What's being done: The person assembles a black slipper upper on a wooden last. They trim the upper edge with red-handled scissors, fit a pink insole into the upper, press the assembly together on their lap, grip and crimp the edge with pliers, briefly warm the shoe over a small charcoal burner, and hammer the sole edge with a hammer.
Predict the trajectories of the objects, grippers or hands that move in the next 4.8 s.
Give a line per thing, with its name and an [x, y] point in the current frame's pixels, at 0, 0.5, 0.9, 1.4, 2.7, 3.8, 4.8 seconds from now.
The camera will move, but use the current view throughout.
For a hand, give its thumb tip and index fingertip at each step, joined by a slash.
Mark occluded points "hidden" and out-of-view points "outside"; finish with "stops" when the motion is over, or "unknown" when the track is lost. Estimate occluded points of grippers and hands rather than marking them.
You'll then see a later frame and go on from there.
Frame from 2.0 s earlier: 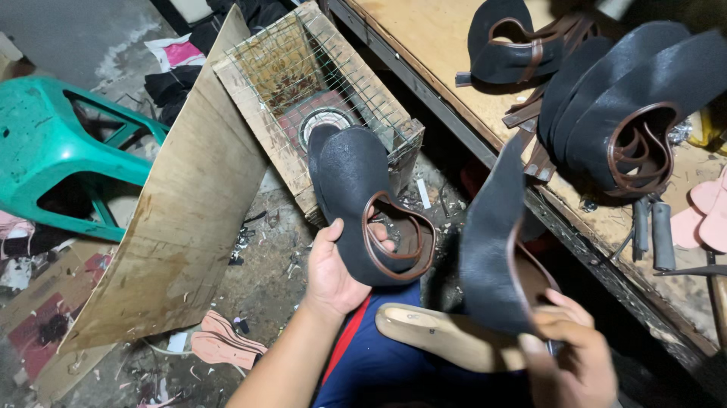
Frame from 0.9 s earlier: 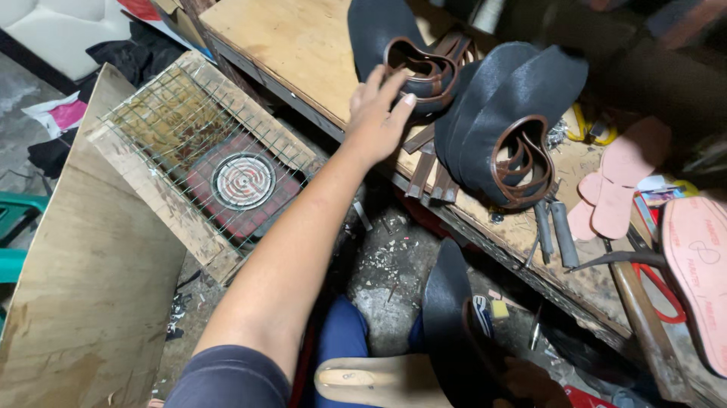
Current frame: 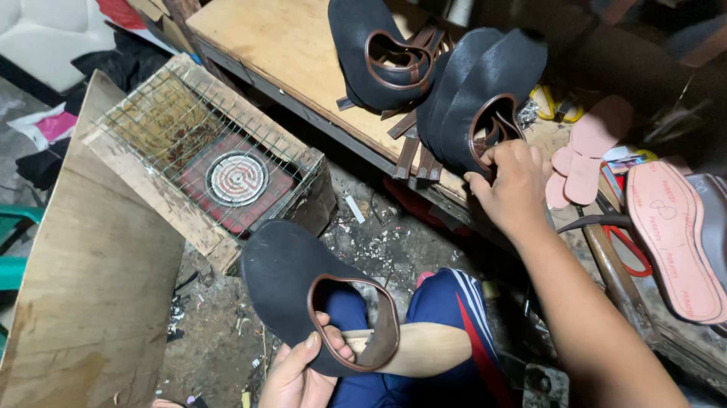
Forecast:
black slipper upper with brown trim: [307, 289] [298, 294] [297, 294] [308, 290] [287, 266] [257, 263] [280, 290]
large stack of black slipper uppers: [479, 102] [486, 101] [482, 91] [548, 100] [401, 306] [362, 310] [405, 231]
left hand: [311, 336]/[324, 315] [308, 337]/[319, 314] [311, 341]/[320, 315] [316, 311]/[325, 284] [327, 334]/[331, 280] [301, 311]/[304, 278] [275, 307]/[298, 289]
right hand: [469, 178]/[487, 160] [467, 178]/[481, 140] [470, 162]/[489, 134] [520, 184]/[540, 157] [447, 388]/[439, 383] [431, 391]/[400, 376] [454, 346]/[441, 311]

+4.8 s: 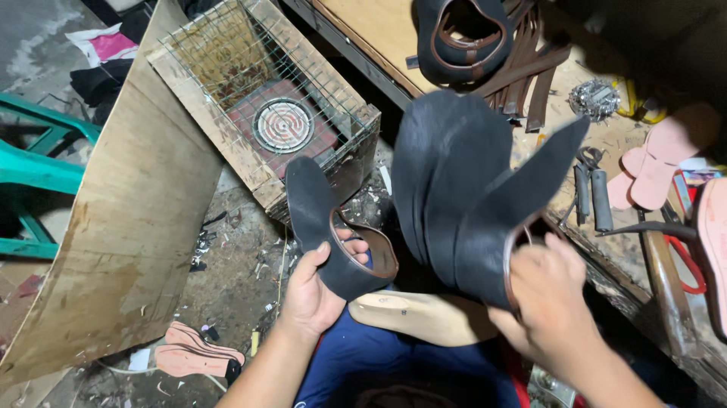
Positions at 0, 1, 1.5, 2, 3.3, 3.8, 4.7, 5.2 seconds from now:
black slipper upper with brown trim: [329, 232] [335, 235] [405, 265] [406, 307] [355, 272] [177, 210] [279, 132] [267, 130]
large stack of black slipper uppers: [477, 193] outside [377, 9] stops
wooden shoe last: [423, 317] [423, 317] [423, 317] [423, 317] [406, 315] [423, 314] [429, 319] [427, 321]
left hand: [323, 247]/[346, 235] [322, 255]/[324, 238] [290, 281]/[326, 264] [309, 339]/[316, 299] [315, 349]/[279, 279] [151, 260]/[143, 264] [228, 147]/[221, 151] [229, 149]/[218, 158]
right hand: [496, 317]/[494, 281] [335, 24]/outside [466, 238]/[456, 225] [500, 292]/[478, 278] [446, 356]/[439, 295] [486, 304]/[487, 283] [493, 295]/[486, 279] [494, 294]/[487, 281]

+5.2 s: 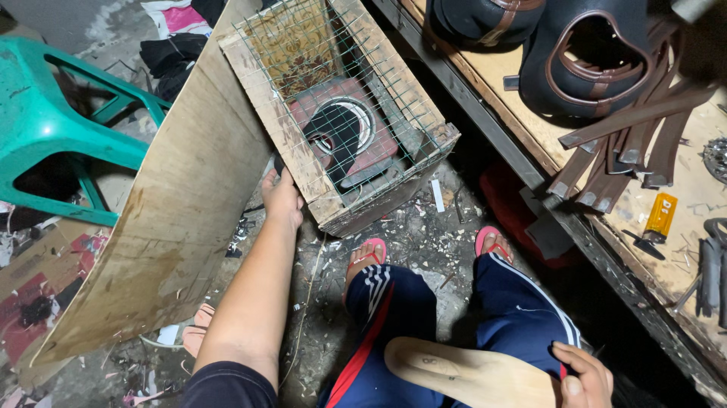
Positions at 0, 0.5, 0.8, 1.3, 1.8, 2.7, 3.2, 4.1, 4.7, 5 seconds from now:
black slipper upper with brown trim: [332, 136] [333, 111] [337, 111] [344, 126] [343, 129] [349, 145] [275, 222] [357, 347] [295, 344] [305, 357]
wooden shoe last: [475, 375] [469, 366] [468, 361] [474, 368] [478, 375] outside stops
left hand: [291, 153]/[276, 159] [291, 125]/[298, 121] [287, 123]/[303, 121] [306, 140]/[307, 133] [304, 147]/[302, 145] [310, 152]/[317, 151] [260, 220]/[274, 223] [364, 328]/[372, 323] [331, 304]/[339, 295] [346, 337]/[354, 324]
right hand: [570, 373]/[558, 351] [567, 367]/[554, 341] [562, 363]/[549, 335] [573, 370]/[558, 348] [579, 378]/[561, 353] [714, 387]/outside outside outside outside outside

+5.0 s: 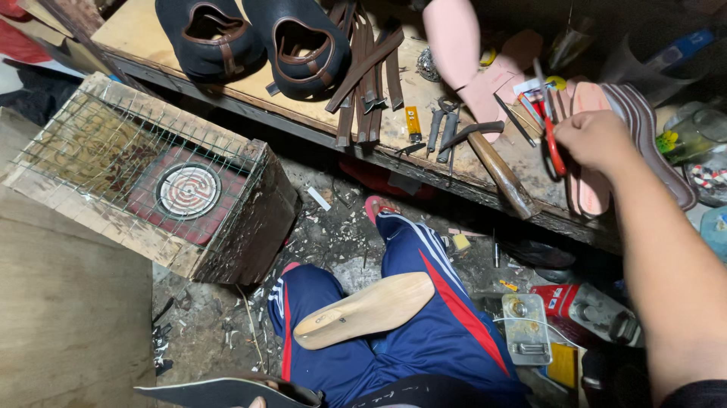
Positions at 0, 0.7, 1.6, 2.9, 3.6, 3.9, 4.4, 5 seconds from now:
black slipper upper with brown trim: [233, 392] [268, 364] [244, 287] [296, 290] [312, 286] [311, 288] [321, 292] [331, 297]
red-handled scissors: [549, 122] [555, 134] [427, 319] [387, 324] [396, 318] [396, 317] [399, 316] [399, 311]
pink insole: [457, 51] [429, 102] stops
left hand: [261, 351]/[268, 337] [275, 356]/[289, 345] [277, 291]/[288, 281] [329, 294]/[346, 292] [329, 285]/[350, 282] [331, 287]/[353, 293] [321, 286]/[352, 291] [333, 287]/[360, 309]
right hand: [552, 131]/[553, 134] [577, 129]/[567, 136] [470, 342]/[455, 328] [397, 343]/[386, 339] [402, 340]/[391, 333] [406, 339]/[394, 327] [406, 338]/[393, 328] [405, 333]/[394, 326]

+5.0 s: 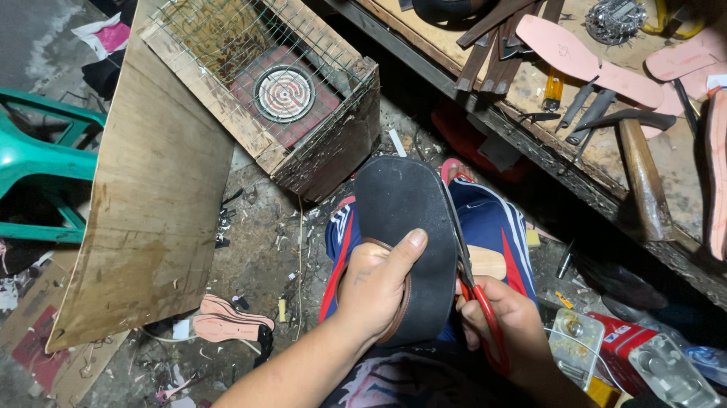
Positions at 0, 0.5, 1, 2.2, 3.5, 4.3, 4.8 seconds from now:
black slipper upper with brown trim: [411, 240] [419, 246] [423, 254] [414, 271] [400, 236] [389, 229] [389, 228]
red-handled scissors: [469, 281] [474, 277] [478, 270] [496, 276] [486, 270] [481, 276] [485, 276]
left hand: [418, 232]/[435, 263] [423, 246]/[440, 277] [430, 254]/[447, 279] [412, 269]/[406, 299] [410, 245]/[421, 253] [392, 226]/[403, 245] [398, 228]/[412, 238]
right hand: [464, 303]/[451, 293] [469, 297]/[450, 290] [472, 288]/[452, 276] [492, 297]/[477, 276] [482, 299]/[465, 284] [481, 304]/[464, 286] [484, 304]/[467, 284]

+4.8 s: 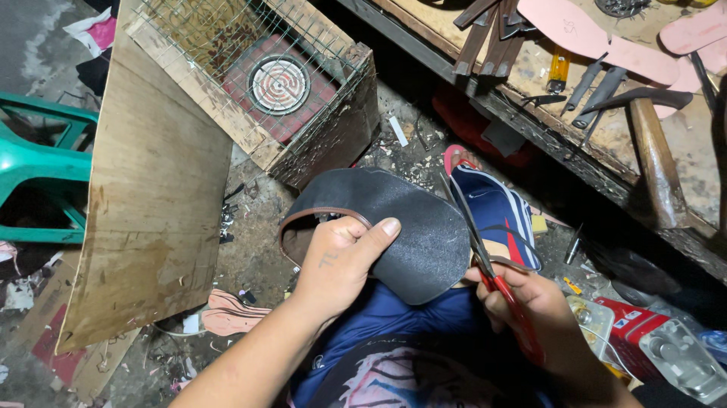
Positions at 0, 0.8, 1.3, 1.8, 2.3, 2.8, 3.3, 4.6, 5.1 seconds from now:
black slipper upper with brown trim: [384, 227] [377, 219] [380, 219] [374, 216] [401, 222] [398, 221] [350, 204] [411, 174] [417, 184]
red-handled scissors: [487, 270] [489, 285] [486, 285] [572, 214] [482, 268] [479, 263] [680, 117] [669, 129] [669, 129]
left hand: [393, 226]/[408, 236] [374, 214]/[388, 227] [390, 223]/[401, 235] [405, 247]/[408, 255] [424, 262]/[418, 269] [423, 258]/[415, 265] [402, 250]/[384, 255] [376, 231]/[373, 205] [335, 228]/[337, 204]
right hand: [486, 300]/[469, 279] [502, 296]/[479, 296] [497, 297]/[474, 291] [546, 236]/[571, 209] [491, 304]/[480, 299] [484, 290]/[470, 278] [678, 138]/[703, 132] [438, 217]/[434, 197] [452, 222]/[437, 198]

